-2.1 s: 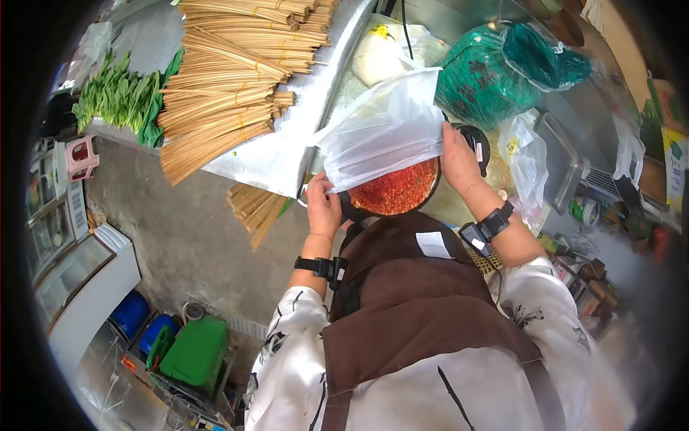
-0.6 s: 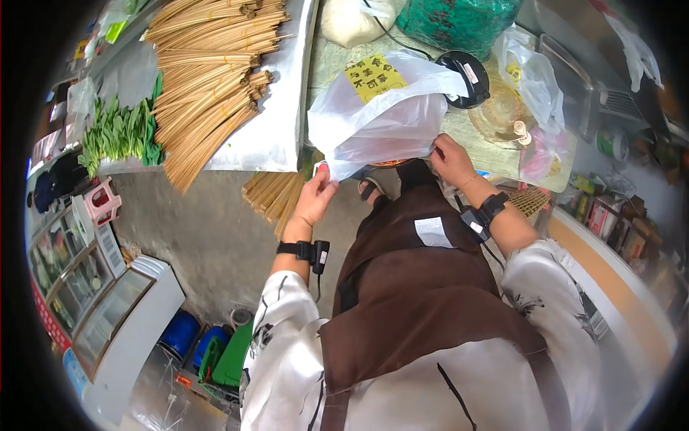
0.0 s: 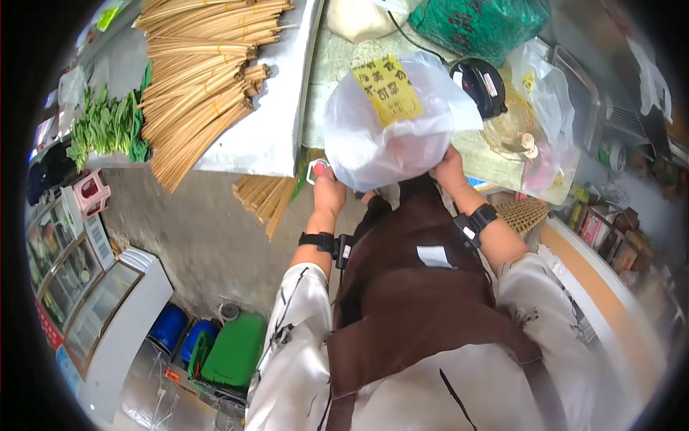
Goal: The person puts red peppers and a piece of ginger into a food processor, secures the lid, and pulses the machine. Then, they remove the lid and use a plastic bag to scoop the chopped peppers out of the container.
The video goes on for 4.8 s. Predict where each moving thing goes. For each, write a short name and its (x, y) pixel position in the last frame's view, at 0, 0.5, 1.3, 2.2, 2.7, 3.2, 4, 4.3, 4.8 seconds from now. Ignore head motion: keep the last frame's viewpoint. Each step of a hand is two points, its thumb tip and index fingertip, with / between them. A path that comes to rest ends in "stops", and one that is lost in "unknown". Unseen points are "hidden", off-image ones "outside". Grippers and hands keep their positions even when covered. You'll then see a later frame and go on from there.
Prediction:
steel food processor bowl with black rim: (390, 140) (390, 137) (399, 125) (392, 167) (390, 90) (385, 45) (402, 59) (412, 57) (409, 54)
white plastic bag with yellow label: (393, 119) (401, 141) (394, 148) (383, 171) (375, 80) stops
left hand: (341, 176)/(340, 171) (338, 160)/(337, 153) (339, 139)/(340, 132) (342, 188)/(347, 181) (327, 106)/(354, 137) (349, 99)/(339, 78) (331, 86)/(332, 70) (318, 89)/(331, 73) (333, 88)/(335, 72)
right hand: (429, 154)/(429, 146) (423, 129)/(425, 116) (450, 123)/(443, 117) (452, 161)/(437, 162) (444, 101)/(432, 143) (438, 94)/(436, 71) (437, 87)/(434, 67) (442, 85)/(438, 65) (441, 99)/(443, 75)

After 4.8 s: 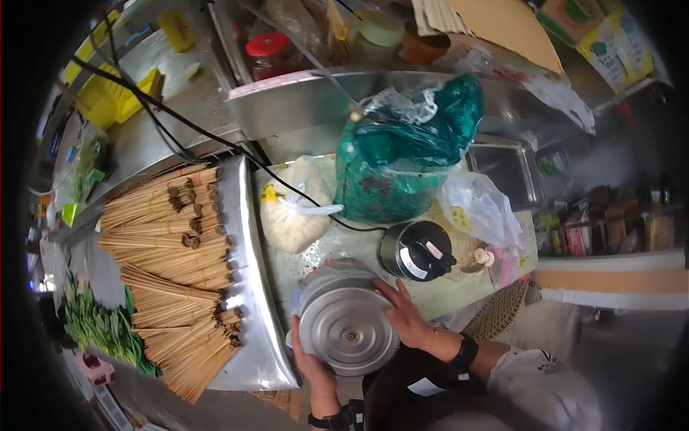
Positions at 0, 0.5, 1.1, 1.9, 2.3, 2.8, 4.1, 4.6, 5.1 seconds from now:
steel food processor bowl with black rim: (348, 326) (345, 330) (332, 357) (331, 339) (325, 343) (321, 342) (312, 338) (306, 362) (296, 367)
left hand: (305, 353)/(297, 319) (309, 356)/(294, 328) (274, 385)/(283, 349) (288, 352)/(280, 340) (362, 368)/(305, 348) (361, 360)/(308, 349) (294, 376)/(256, 358) (338, 412)/(314, 394) (309, 416)/(293, 403)
right hand: (388, 320)/(382, 285) (385, 315)/(378, 284) (368, 371)/(371, 314) (356, 352)/(359, 308) (352, 349)/(354, 310) (363, 331)/(357, 303) (357, 336)/(359, 340) (324, 393)/(337, 381) (307, 408)/(299, 382)

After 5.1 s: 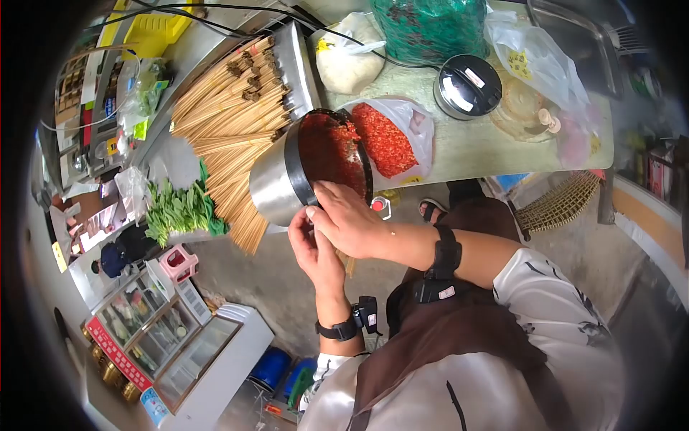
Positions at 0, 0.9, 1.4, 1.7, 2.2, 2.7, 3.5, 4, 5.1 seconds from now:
steel food processor bowl with black rim: (312, 168) (320, 178) (309, 162) (306, 163) (292, 183) (268, 203) (254, 187) (274, 180) (269, 181)
white plastic bag with yellow label: (535, 62) (535, 62) (521, 46) (525, 47) (544, 68) (312, 165) (306, 178) (286, 141) (284, 197)
left hand: (315, 222)/(307, 211) (319, 210)/(310, 218) (307, 204)/(305, 209) (283, 193)/(283, 204) (256, 210)/(249, 223) (250, 228)/(241, 225) (237, 211)/(232, 219) (249, 219)/(235, 216) (214, 229)/(226, 210)
right hand: (313, 210)/(316, 188) (461, 119)/(460, 110) (516, 62)/(521, 48) (518, 58)/(523, 51) (538, 60)/(530, 48) (286, 173)/(282, 166) (285, 190)/(283, 187) (281, 171)/(277, 170) (282, 220)/(274, 213)

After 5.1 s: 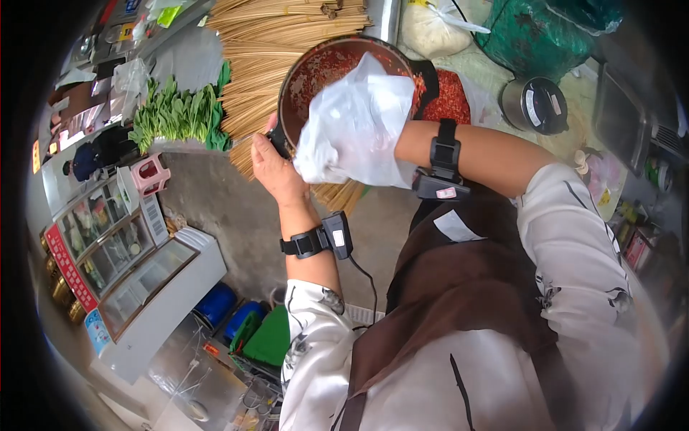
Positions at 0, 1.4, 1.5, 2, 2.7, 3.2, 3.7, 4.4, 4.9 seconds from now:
white plastic bag with yellow label: (353, 127) (336, 101) (342, 107) (352, 89) (366, 97) (385, 111) (358, 95) (359, 116) (383, 135)
left hand: (254, 134)/(275, 116) (303, 132)/(290, 128) (303, 132)/(289, 123) (307, 127)/(292, 112) (308, 130)/(291, 115) (315, 131)/(297, 120) (313, 142)/(296, 126) (323, 136)/(305, 122) (324, 131)/(305, 121)
right hand: (340, 152)/(331, 141) (340, 120)/(334, 108) (341, 121)/(335, 113) (316, 104)/(311, 108) (359, 80)/(350, 64) (377, 113)/(383, 80) (344, 95)/(339, 81) (343, 142)/(336, 136) (369, 159)/(354, 152)

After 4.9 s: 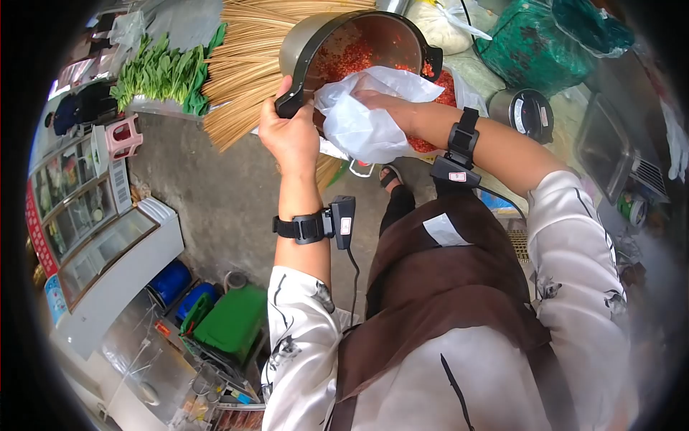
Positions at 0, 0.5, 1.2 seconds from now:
white plastic bag with yellow label: (368, 113) (365, 120) (353, 78)
left hand: (310, 97)/(293, 83) (308, 105)/(290, 89) (314, 111)/(297, 94)
right hand: (349, 135)/(335, 127) (363, 130)/(350, 124) (330, 72)/(341, 45)

